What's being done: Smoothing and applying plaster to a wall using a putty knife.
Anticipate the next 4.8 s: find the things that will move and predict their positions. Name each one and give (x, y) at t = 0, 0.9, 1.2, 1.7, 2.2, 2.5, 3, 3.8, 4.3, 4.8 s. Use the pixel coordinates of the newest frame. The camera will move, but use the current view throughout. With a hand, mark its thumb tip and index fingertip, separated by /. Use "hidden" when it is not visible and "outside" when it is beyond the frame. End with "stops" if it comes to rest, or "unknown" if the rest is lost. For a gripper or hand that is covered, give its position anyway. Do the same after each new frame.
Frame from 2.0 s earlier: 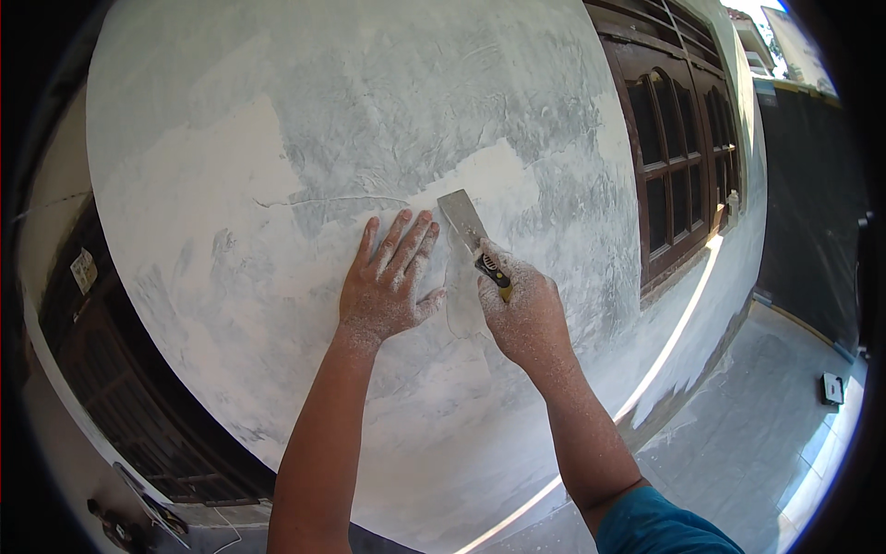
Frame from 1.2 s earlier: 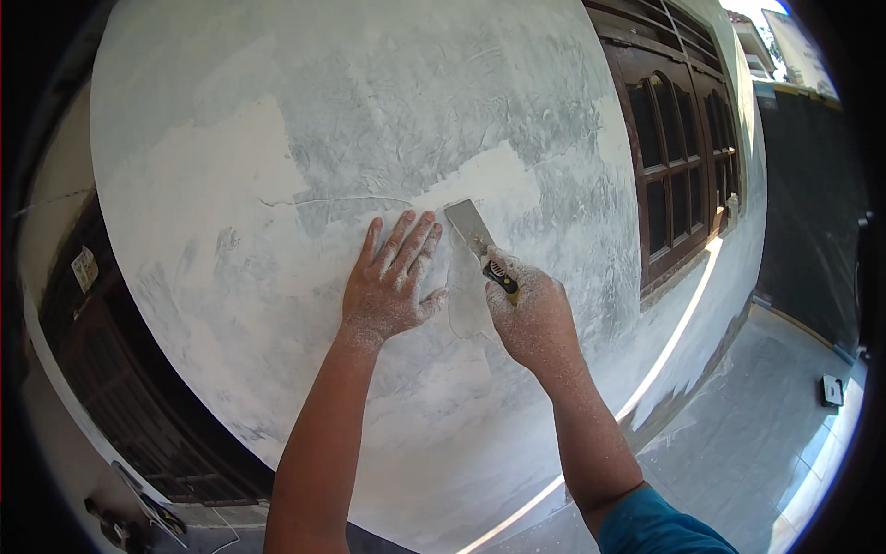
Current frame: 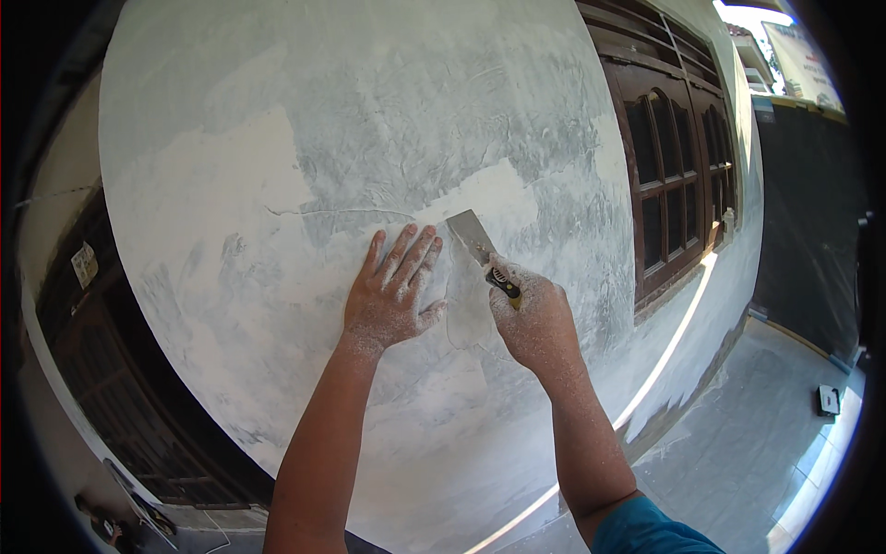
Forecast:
putty knife with black and yellow handle: (489, 265) (477, 265) (475, 286) (476, 281) (475, 268) (477, 274) (492, 339) (509, 436) (487, 448) (486, 442)
right hand: (499, 290)/(498, 259) (487, 293)/(489, 262) (498, 303)/(485, 286) (515, 219)/(498, 190) (510, 229)/(497, 195) (510, 228)/(497, 195) (526, 295)/(515, 265) (510, 438)/(502, 443) (490, 445)/(478, 457) (489, 443)/(475, 455)

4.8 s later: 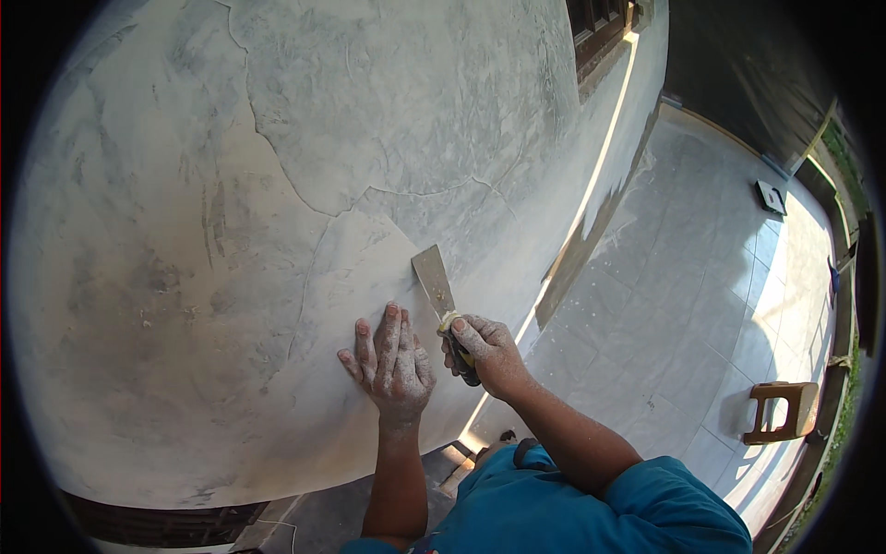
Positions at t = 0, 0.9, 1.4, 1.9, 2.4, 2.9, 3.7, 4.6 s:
putty knife with black and yellow handle: (448, 320) (430, 359) (438, 327) (431, 359) (432, 363) (443, 339) (447, 329) (435, 347)
left hand: (410, 340)/(401, 315) (394, 361)/(374, 331) stops
right hand: (453, 323)/(442, 343) (435, 357)/(421, 376) (448, 325)/(430, 346) (439, 354)/(423, 375) (440, 355)/(424, 376) (454, 336)/(434, 358) (458, 325)/(437, 347) (442, 346)/(426, 366)

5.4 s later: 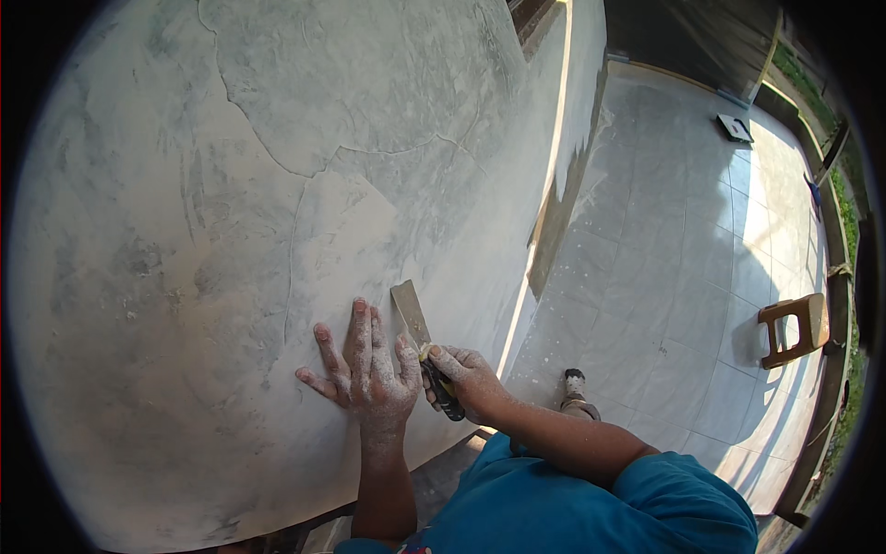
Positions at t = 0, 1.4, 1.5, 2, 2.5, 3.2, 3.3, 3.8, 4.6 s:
putty knife with black and yellow handle: (428, 352) (434, 316) (432, 345) (436, 343) (432, 363) (425, 350) (423, 349) (431, 332) (432, 357)
left hand: (395, 339)/(369, 316) (388, 338)/(372, 314) (388, 340)/(376, 315) (382, 363)/(374, 326) (384, 385)/(370, 350) stops
right hand: (431, 345)/(423, 368) (443, 312)/(430, 342) (435, 342)/(430, 368) (441, 339)/(435, 365) (433, 357)/(430, 382) (429, 351)/(418, 378) (433, 343)/(420, 370) (440, 325)/(427, 354) (439, 345)/(428, 370)

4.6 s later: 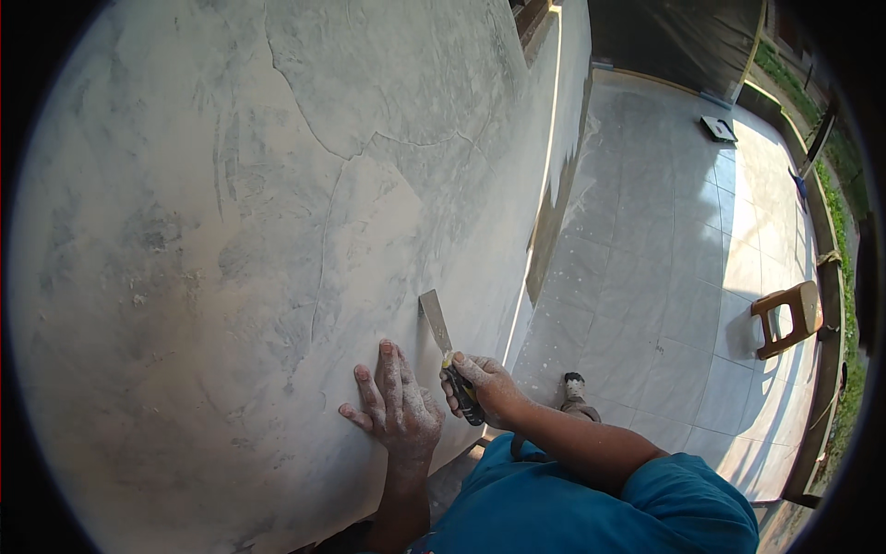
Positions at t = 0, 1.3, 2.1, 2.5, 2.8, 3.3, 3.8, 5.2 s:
putty knife with black and yellow handle: (448, 359) (472, 318) (471, 343) (468, 348) (468, 350) (458, 352) (465, 361) (455, 348)
left hand: (401, 385)/(388, 353) (467, 341)/(443, 331) (411, 366)/(397, 354) (412, 367)/(394, 355) stops
right hand: (455, 345)/(445, 372) (472, 316)/(470, 323) (472, 343)/(467, 349) (469, 348)/(466, 356) (465, 351)/(465, 362) (459, 353)/(461, 367) (460, 360)/(460, 372) (459, 352)/(453, 376)

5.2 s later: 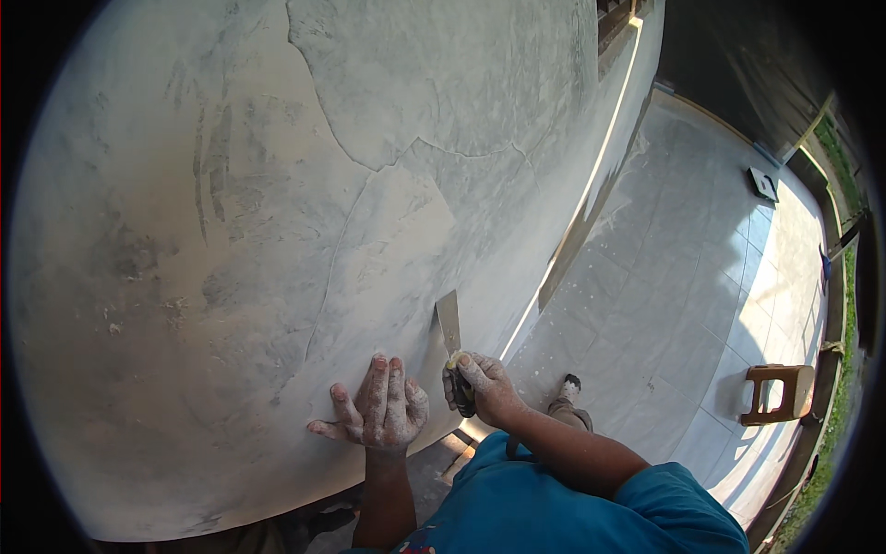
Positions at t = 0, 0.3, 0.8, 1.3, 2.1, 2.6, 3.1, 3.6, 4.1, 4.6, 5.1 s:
putty knife with black and yellow handle: (455, 359) (451, 373) (451, 367) (458, 343) (451, 371) (463, 342) (471, 330) (515, 259) (542, 212) (568, 189) (595, 144)
left hand: (406, 380)/(390, 363) (406, 381)/(390, 362) (407, 379)/(393, 361) (405, 381)/(391, 363) (403, 384)/(390, 365) (407, 378)/(394, 361) (420, 375)/(405, 355) (495, 286)/(470, 240) (522, 203)/(506, 166) (562, 178)/(553, 143) (581, 167)/(573, 134)
right hand: (458, 365)/(447, 386) (455, 369)/(442, 389) (458, 366)/(441, 386) (467, 343)/(447, 365) (457, 363)/(442, 383) (469, 345)/(450, 367) (478, 325)/(460, 347) (525, 252)/(505, 277) (545, 206)/(538, 234) (574, 180)/(567, 208) (603, 143)/(589, 165)

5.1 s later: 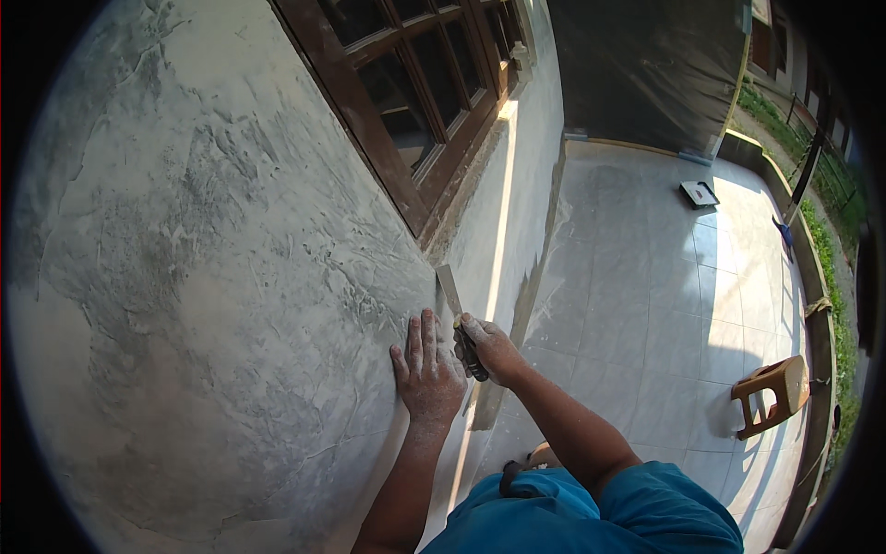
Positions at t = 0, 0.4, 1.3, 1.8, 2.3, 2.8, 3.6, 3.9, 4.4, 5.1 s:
putty knife with black and yellow handle: (460, 320) (461, 334) (464, 329) (465, 323) (459, 324) (463, 352) (467, 372) (458, 368) (467, 368) (471, 373)
left hand: (447, 353)/(431, 321) (443, 347)/(428, 313) (437, 344)/(426, 313) (440, 343)/(426, 318) (438, 340)/(424, 316) (420, 360)/(396, 341) (476, 399)/(459, 380) (476, 378)/(458, 369) (474, 367)/(481, 370) (475, 370)/(486, 371)
right hand: (467, 317)/(458, 344) (468, 324)/(463, 354) (467, 326)/(464, 352) (469, 321)/(466, 344) (461, 320)/(460, 344) (459, 350)/(462, 364) (464, 370)/(473, 382) (456, 366)/(459, 374) (446, 298)/(432, 269) (446, 309)/(431, 275)

